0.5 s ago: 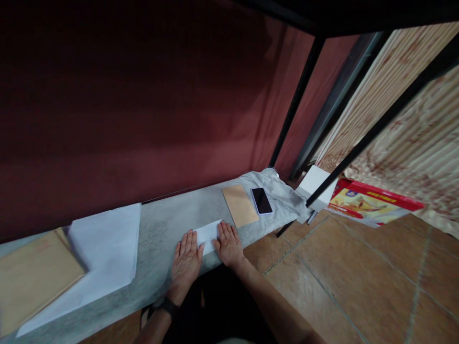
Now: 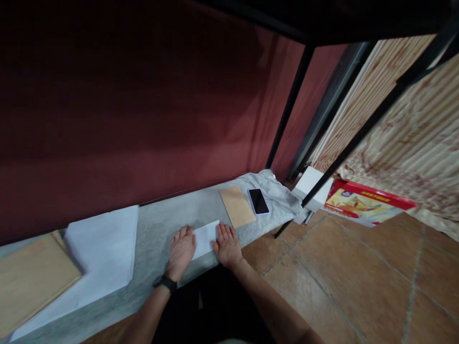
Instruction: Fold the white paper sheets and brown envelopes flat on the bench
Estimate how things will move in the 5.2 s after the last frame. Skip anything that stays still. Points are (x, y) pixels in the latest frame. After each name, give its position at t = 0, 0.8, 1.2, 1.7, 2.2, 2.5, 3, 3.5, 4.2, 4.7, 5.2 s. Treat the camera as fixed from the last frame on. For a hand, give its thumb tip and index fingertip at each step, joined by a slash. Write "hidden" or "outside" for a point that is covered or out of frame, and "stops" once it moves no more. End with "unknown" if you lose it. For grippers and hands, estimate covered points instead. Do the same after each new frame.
folded white paper: (205, 239) (200, 224) (202, 236) (202, 234) (201, 235) (201, 236) (202, 238) (202, 239) (202, 238) (206, 224) (207, 240)
left hand: (192, 236)/(192, 229) (192, 241)/(196, 239) (191, 253)/(198, 244) (207, 247)/(209, 234) (200, 250)/(193, 235) (200, 250)/(193, 234) (199, 265)/(193, 247) (202, 264)/(196, 247) unknown
right hand: (212, 242)/(217, 227) (224, 228)/(215, 222) (209, 247)/(206, 236) (208, 249)/(208, 234) (206, 238)/(208, 226) (208, 241)/(213, 225) (210, 241)/(214, 225) (209, 253)/(211, 236) (208, 252)/(211, 235) (224, 231)/(227, 216) (225, 243)/(218, 234)

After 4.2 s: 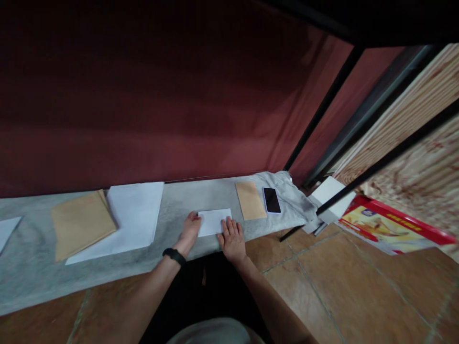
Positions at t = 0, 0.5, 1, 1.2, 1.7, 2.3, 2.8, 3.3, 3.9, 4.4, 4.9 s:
folded white paper: (214, 222) (221, 209) (220, 224) stops
right hand: (218, 236)/(223, 221) (235, 220)/(240, 207) (235, 231)/(230, 222) (223, 232)/(225, 219) (223, 231)/(225, 220) (222, 230)/(224, 218) (223, 232)/(228, 218) (223, 232)/(228, 219) (233, 225)/(238, 209) (233, 235)/(227, 231) (218, 230)/(221, 217)

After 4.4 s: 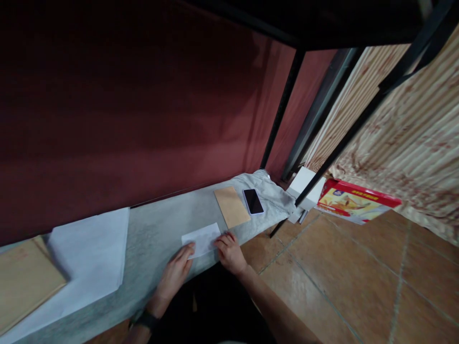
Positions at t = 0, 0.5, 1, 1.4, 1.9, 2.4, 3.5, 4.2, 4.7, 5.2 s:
brown envelope: (25, 283) (25, 283) (25, 283) (25, 283) (25, 283) (25, 283) outside (163, 266) (176, 266) (190, 263)
left hand: (191, 257)/(197, 249) (191, 260)/(201, 247) (199, 263)/(201, 247) (203, 254)/(202, 239) (207, 258)/(205, 240) (199, 267)/(196, 248) outside (171, 282)/(163, 277) (188, 284)/(184, 251) (190, 276)/(192, 246)
right hand: (219, 249)/(211, 246) (201, 247)/(204, 232) (205, 243)/(211, 228) (207, 244)/(211, 228) (208, 245)/(212, 229) (208, 245)/(212, 229) (207, 244)/(211, 230) (188, 264)/(187, 264) (201, 260)/(200, 260) (216, 249)/(215, 247)

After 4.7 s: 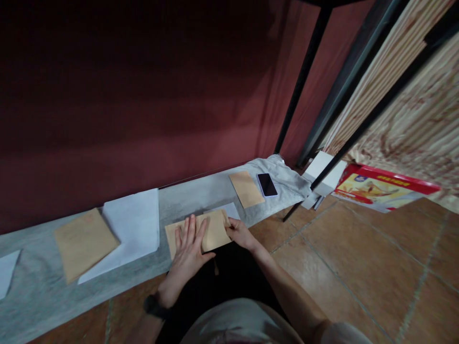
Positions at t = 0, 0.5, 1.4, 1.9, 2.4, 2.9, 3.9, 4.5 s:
folded white paper: (225, 210) (225, 210) (225, 215) (223, 216) (223, 219) (230, 219) (231, 216) (235, 217)
brown envelope: (199, 235) (211, 234) (193, 239) (187, 237) (187, 240) (193, 238) (209, 228) (212, 228)
left hand: (210, 250)/(205, 223) (211, 245)/(212, 220) (198, 250)/(189, 226) (194, 249)/(181, 225) (194, 251)/(181, 225) (199, 249)/(187, 222) (214, 242)/(206, 214) (215, 239)/(212, 213)
right hand: (220, 231)/(219, 232) (233, 225)/(231, 223) (232, 218)/(235, 212) (233, 214)/(233, 211) (241, 215)/(239, 219) (244, 218)/(243, 224) (231, 223)/(229, 228) (236, 224)/(236, 213)

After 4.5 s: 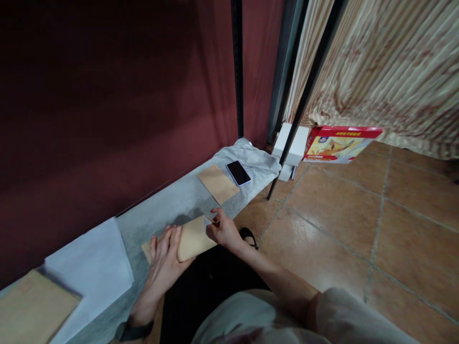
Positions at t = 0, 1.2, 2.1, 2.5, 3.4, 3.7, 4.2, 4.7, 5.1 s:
brown envelope: (182, 243) (183, 210) (185, 215) stops
left hand: (192, 251)/(179, 227) (189, 236)/(187, 235) (190, 205)/(186, 195) (193, 214)/(191, 203) (184, 244)/(190, 230) (181, 245)/(189, 231) (178, 247)/(190, 232) (182, 245)/(190, 233) (192, 212)/(191, 202)
right hand: (211, 227)/(209, 215) (204, 225)/(205, 221) (204, 225)/(196, 221) (204, 225)/(198, 220) (205, 226)/(199, 221) (205, 226)/(199, 221) (204, 230)/(199, 224) stops

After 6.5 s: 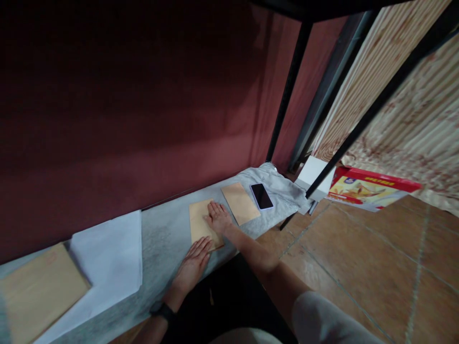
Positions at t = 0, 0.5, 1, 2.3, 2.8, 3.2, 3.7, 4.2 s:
brown envelope: (205, 226) (205, 224) (206, 225) (205, 225) (205, 225) (204, 224) (216, 223) (213, 221)
left hand: (209, 256)/(213, 243) (206, 253)/(212, 242) (202, 254)/(209, 242) (219, 219)/(217, 209) (202, 253)/(196, 240) (203, 242)/(200, 231) (217, 243)/(207, 233) (208, 246)/(205, 230)
right hand: (206, 218)/(205, 207) (220, 245)/(215, 237) (215, 263)/(211, 248) (219, 260)/(215, 246) (217, 258)/(215, 245) (216, 250)/(215, 246) (219, 240)/(225, 246) (228, 244)/(224, 238)

